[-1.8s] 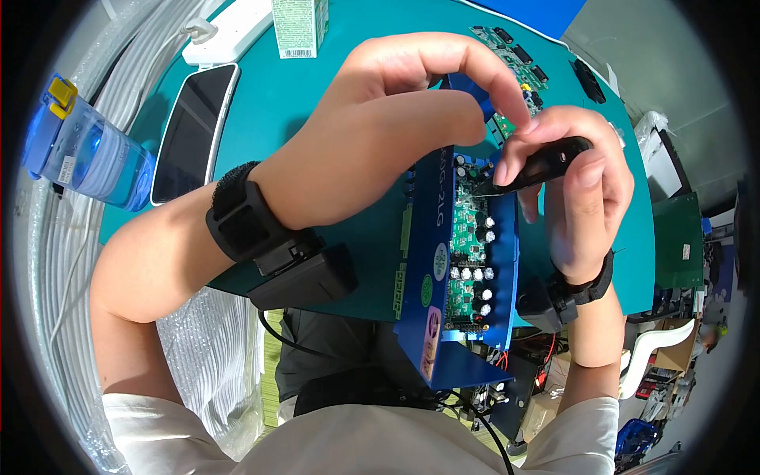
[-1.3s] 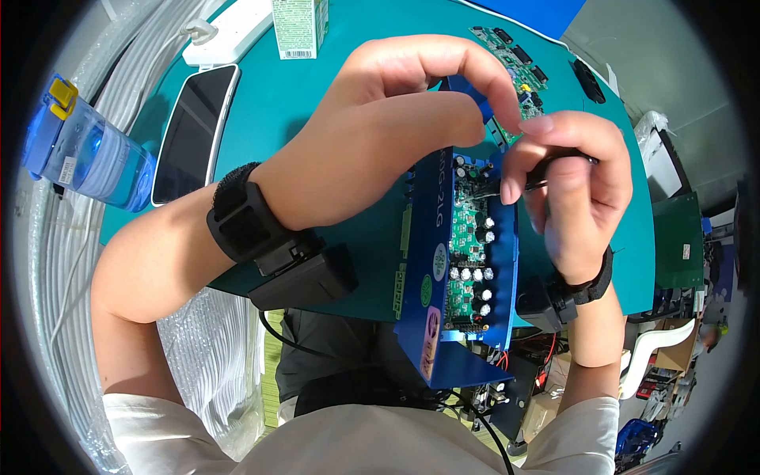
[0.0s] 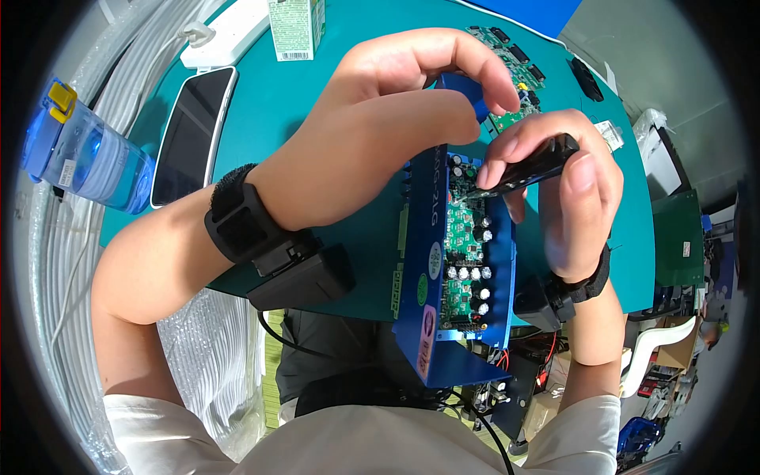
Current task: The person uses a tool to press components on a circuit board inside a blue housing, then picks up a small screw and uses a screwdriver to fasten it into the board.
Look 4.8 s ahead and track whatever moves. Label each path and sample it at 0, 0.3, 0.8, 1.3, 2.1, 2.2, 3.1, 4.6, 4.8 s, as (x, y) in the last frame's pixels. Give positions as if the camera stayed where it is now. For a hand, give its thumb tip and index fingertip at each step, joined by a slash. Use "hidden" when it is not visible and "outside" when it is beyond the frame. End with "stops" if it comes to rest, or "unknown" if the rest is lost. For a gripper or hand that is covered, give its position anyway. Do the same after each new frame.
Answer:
black screwdriver: (526, 171) (528, 185) (533, 172) (530, 180) (541, 184) (542, 190) (535, 179) (536, 184) (532, 186)
right hand: (601, 147)/(515, 149) (567, 159)/(532, 147) (614, 143)/(513, 143) (572, 147)/(529, 150) (629, 181)/(537, 167) (636, 176)/(536, 176) (617, 163)/(533, 149) (642, 160)/(543, 176) (628, 187)/(530, 166)

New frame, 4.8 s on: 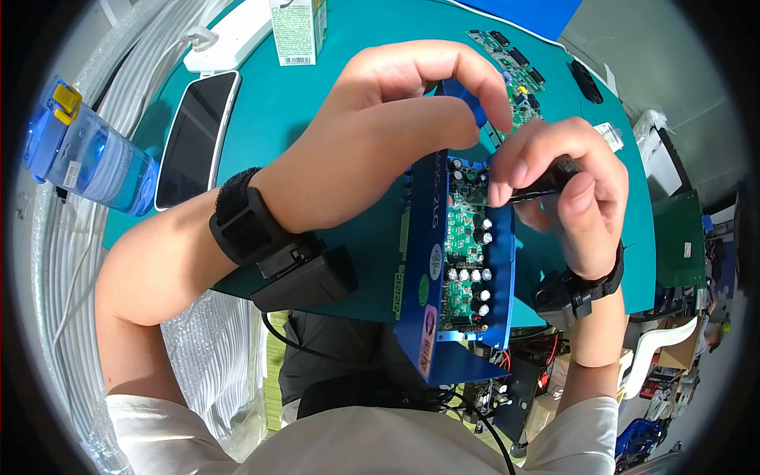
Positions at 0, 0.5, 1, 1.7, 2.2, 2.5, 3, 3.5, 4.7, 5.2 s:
black screwdriver: (530, 189) (527, 175) (525, 183) (531, 182) (531, 175) (531, 170) (526, 166) stops
right hand: (622, 189)/(528, 169) (559, 180)/(546, 150) (569, 159)/(542, 165) (622, 178)/(519, 174) (605, 172)/(517, 152) (588, 173)/(524, 145) (565, 170)/(527, 131) (558, 165)/(512, 94) (526, 152)/(559, 149) (553, 153)/(529, 106)

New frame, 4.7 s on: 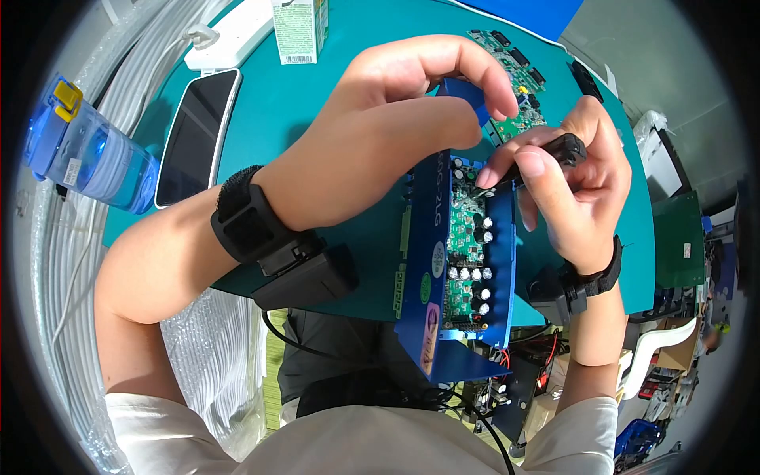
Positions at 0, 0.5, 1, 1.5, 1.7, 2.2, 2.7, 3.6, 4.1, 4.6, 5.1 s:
blue housing with green circuit board: (457, 247) (457, 247) (456, 246) (457, 246) (457, 246) (456, 246) (456, 246) (454, 248) (455, 248) (439, 249) (438, 248)
black screwdriver: (526, 167) (523, 165) (527, 169) (524, 170) (524, 170) (523, 154) (520, 169) (514, 173) (514, 164) (511, 166) (510, 182)
left hand: (470, 134)/(492, 109) (470, 131)/(478, 123) (468, 131)/(486, 122) (467, 131)/(485, 122) (465, 132)/(484, 122) (479, 129)/(494, 126) (468, 128)/(481, 123) (478, 130)/(487, 122) (474, 134)/(485, 123) (475, 136)/(487, 125) (467, 136)/(492, 123)
right hand: (527, 150)/(559, 148) (554, 152)/(530, 105) (576, 154)/(536, 112) (568, 157)/(530, 118) (568, 154)/(526, 119) (567, 124)/(529, 98) (566, 155)/(521, 119) (523, 171)/(520, 133) (524, 154)/(525, 125) (522, 152)/(525, 122) (540, 183)/(516, 142)

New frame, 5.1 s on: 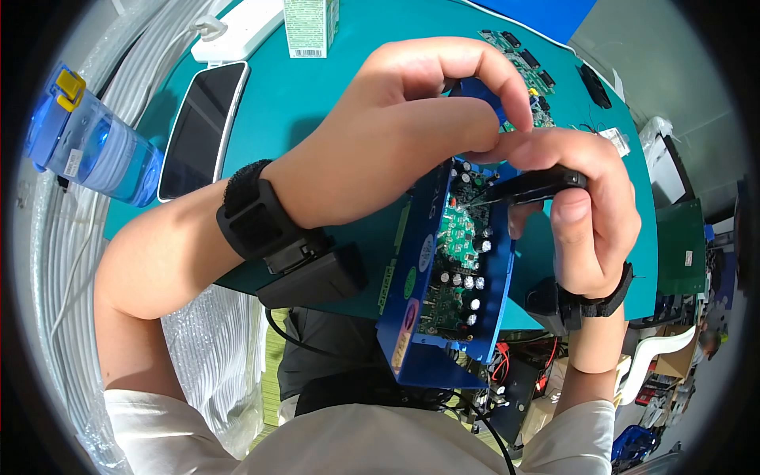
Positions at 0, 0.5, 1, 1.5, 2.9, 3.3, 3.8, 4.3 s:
blue housing with green circuit board: (451, 251) (453, 250) (452, 250) (438, 250) (443, 237) stops
black screwdriver: (526, 186) (529, 180) (531, 180) (524, 182) (526, 155) (525, 155) (521, 154) (517, 152)
left hand: (484, 137)/(509, 126) (480, 137)/(504, 126) (491, 114)/(523, 89) (454, 96)/(507, 98) (487, 142)/(509, 143) (488, 135)/(515, 140) (485, 131)/(510, 132) (486, 126)/(517, 124)
right hand: (556, 188)/(532, 146) (543, 182)/(531, 143) (540, 176)/(538, 142) (535, 176)/(532, 141) (540, 102)/(539, 92) (533, 96)/(531, 89) (529, 92)/(523, 91) (526, 89)/(516, 91)

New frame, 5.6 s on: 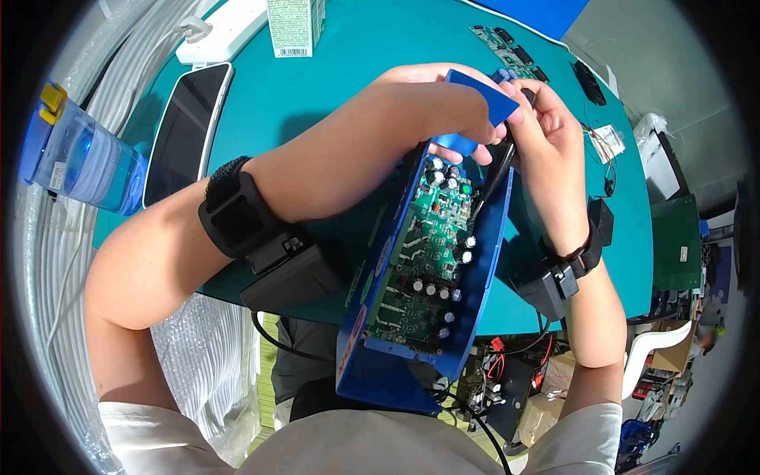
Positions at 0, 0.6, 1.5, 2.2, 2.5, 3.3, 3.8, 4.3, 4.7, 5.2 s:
left hand: (482, 121)/(510, 110) (491, 102)/(505, 124) (481, 119)/(508, 134) (473, 151)/(509, 143) (470, 137)/(506, 135) (480, 104)/(499, 130) (471, 142)/(505, 138) (469, 109)/(492, 131) (466, 122)/(501, 121) (467, 122)/(501, 123)
right hand: (508, 96)/(496, 86) (522, 86)/(509, 88) (535, 83)/(514, 81) (537, 86)/(521, 68) (534, 86)/(519, 73) (510, 86)/(496, 81) (537, 81)/(521, 71) (519, 86)/(505, 77) (535, 82)/(521, 73) (517, 89)/(499, 82)

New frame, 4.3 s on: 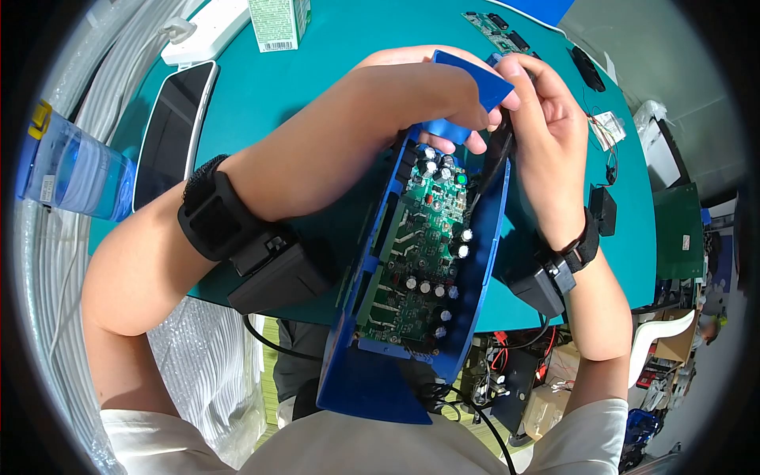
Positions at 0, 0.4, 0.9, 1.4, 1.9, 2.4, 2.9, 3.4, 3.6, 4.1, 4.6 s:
left hand: (455, 95)/(482, 118) (452, 109)/(493, 106) (455, 109)/(492, 109) (457, 108)/(497, 107) (450, 113)/(494, 104) (466, 121)/(500, 122) (461, 120)/(502, 114) (474, 100)/(499, 121) (476, 111)/(503, 126) (474, 89)/(505, 111) (471, 83)/(499, 115)
right hand: (511, 70)/(497, 61) (529, 64)/(513, 56) (510, 73)/(491, 66) (532, 66)/(515, 59) (524, 69)/(507, 63) (509, 79)/(520, 77) (497, 76)/(492, 74) (495, 77)/(489, 74) (498, 77)/(492, 71) (504, 83)/(496, 63) (506, 80)/(499, 62)

